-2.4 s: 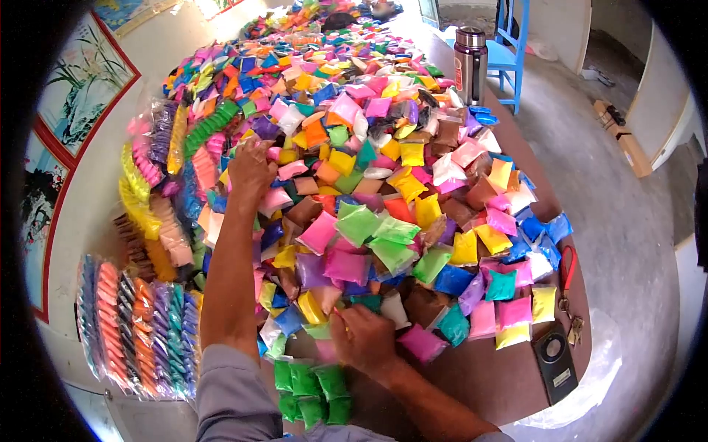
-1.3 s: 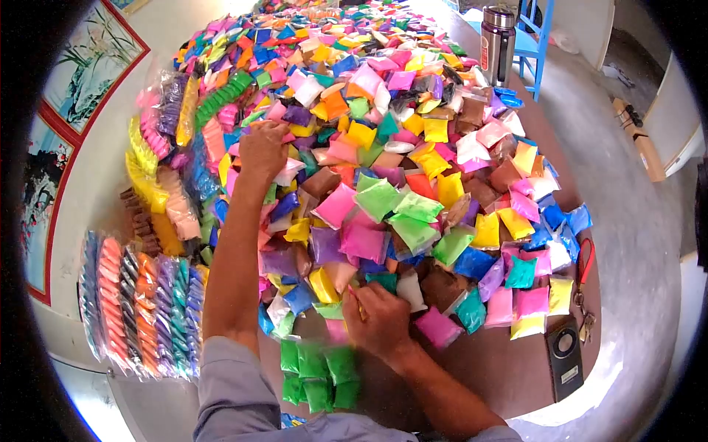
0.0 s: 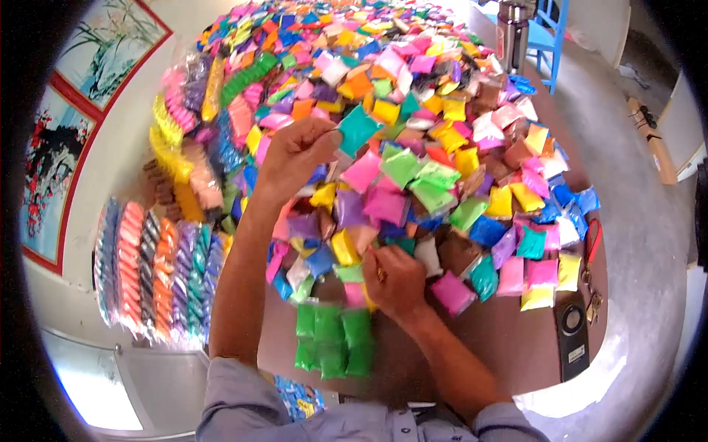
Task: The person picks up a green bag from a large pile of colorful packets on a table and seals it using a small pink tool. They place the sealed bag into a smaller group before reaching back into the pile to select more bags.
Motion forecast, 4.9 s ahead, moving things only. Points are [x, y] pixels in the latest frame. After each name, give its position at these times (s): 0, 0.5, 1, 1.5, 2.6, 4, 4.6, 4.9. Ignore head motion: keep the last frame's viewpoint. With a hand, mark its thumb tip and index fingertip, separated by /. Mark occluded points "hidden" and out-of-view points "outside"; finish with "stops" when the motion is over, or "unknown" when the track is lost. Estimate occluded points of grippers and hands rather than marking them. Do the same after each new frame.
teal clay bag: [356, 129] [356, 156] [422, 155] stops
light green clay bag: hidden hidden hidden [324, 154] hidden [336, 128] [361, 166] [361, 166]
left hand: [333, 136]/[336, 135] [336, 161]/[337, 156] [265, 128]/[256, 140] [315, 102]/[299, 107] [362, 92]/[356, 89] [326, 106]/[325, 114] [365, 117]/[361, 103] [359, 108]/[342, 105]

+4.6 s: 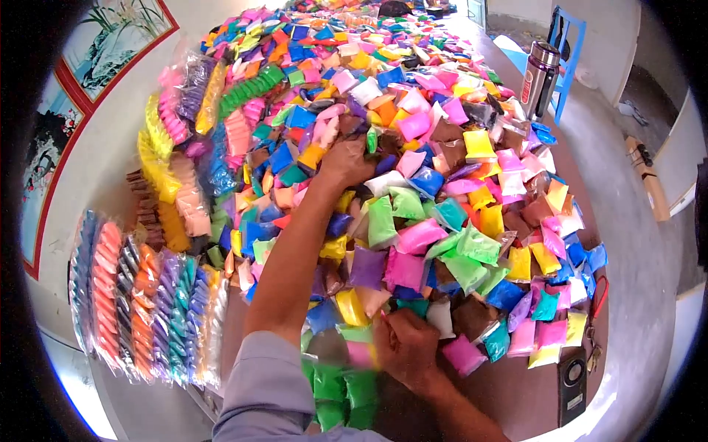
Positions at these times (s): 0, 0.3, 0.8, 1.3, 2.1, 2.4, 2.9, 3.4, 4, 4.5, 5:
teal clay bag: hidden hidden hidden [264, 122] [265, 122] [276, 141] [297, 177] [285, 174] [294, 220] stops
left hand: [381, 155]/[376, 138] [374, 145]/[354, 138] [307, 137]/[290, 114] [282, 150]/[279, 135] [260, 136]/[261, 128] [260, 139]/[267, 135] [283, 183]/[283, 174] [261, 174]/[266, 173] [278, 195]/[275, 192] [381, 125]/[373, 123] [418, 116]/[422, 96]

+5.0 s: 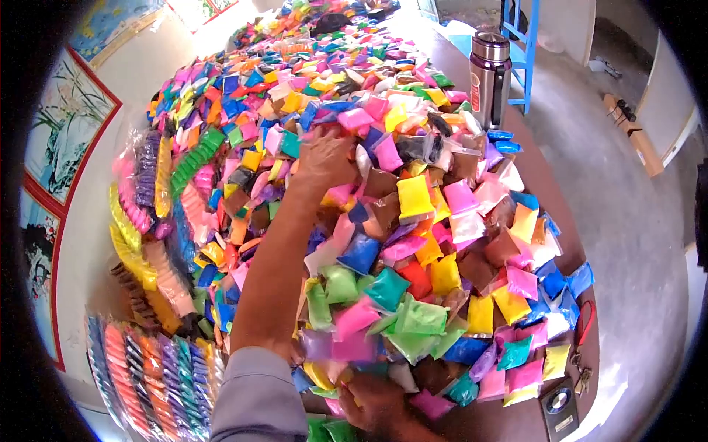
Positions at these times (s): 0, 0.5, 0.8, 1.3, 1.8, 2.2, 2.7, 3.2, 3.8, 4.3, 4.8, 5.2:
green clay bag: hidden hidden hidden hidden hidden hidden hidden [394, 125] [394, 125] [395, 123] [397, 121] [379, 129]
left hand: [352, 162]/[353, 137] [293, 197]/[284, 185] [259, 224]/[252, 209] [447, 177]/[446, 152] [343, 172]/[342, 150] [306, 170]/[298, 160] [402, 168]/[387, 161] [302, 180]/[291, 163] [387, 130]/[388, 123] [391, 139]/[383, 139] [395, 129]/[396, 110] [368, 126]/[365, 123]

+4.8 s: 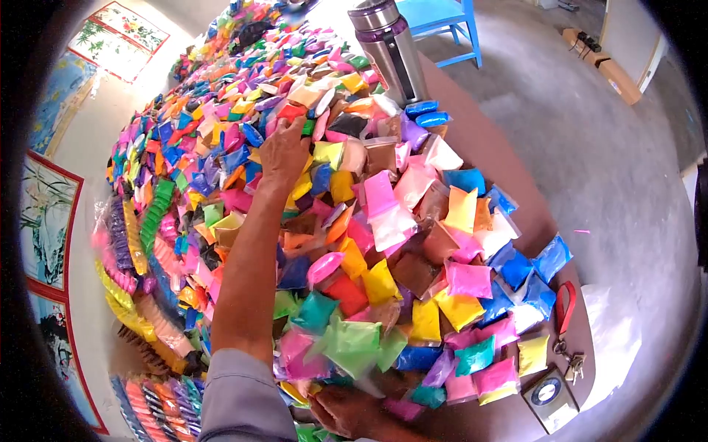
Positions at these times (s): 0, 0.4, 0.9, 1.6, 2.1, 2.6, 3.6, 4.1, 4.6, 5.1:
green clay bag: [308, 127] [287, 144] [210, 393] outside outside outside outside outside outside outside
left hand: [305, 136]/[303, 116] [272, 146]/[271, 143] [196, 406]/[200, 395] outside outside outside outside outside outside outside
right hand: [315, 409]/[308, 394] [308, 408]/[310, 400] [303, 428]/[305, 429] outside outside outside outside outside outside outside

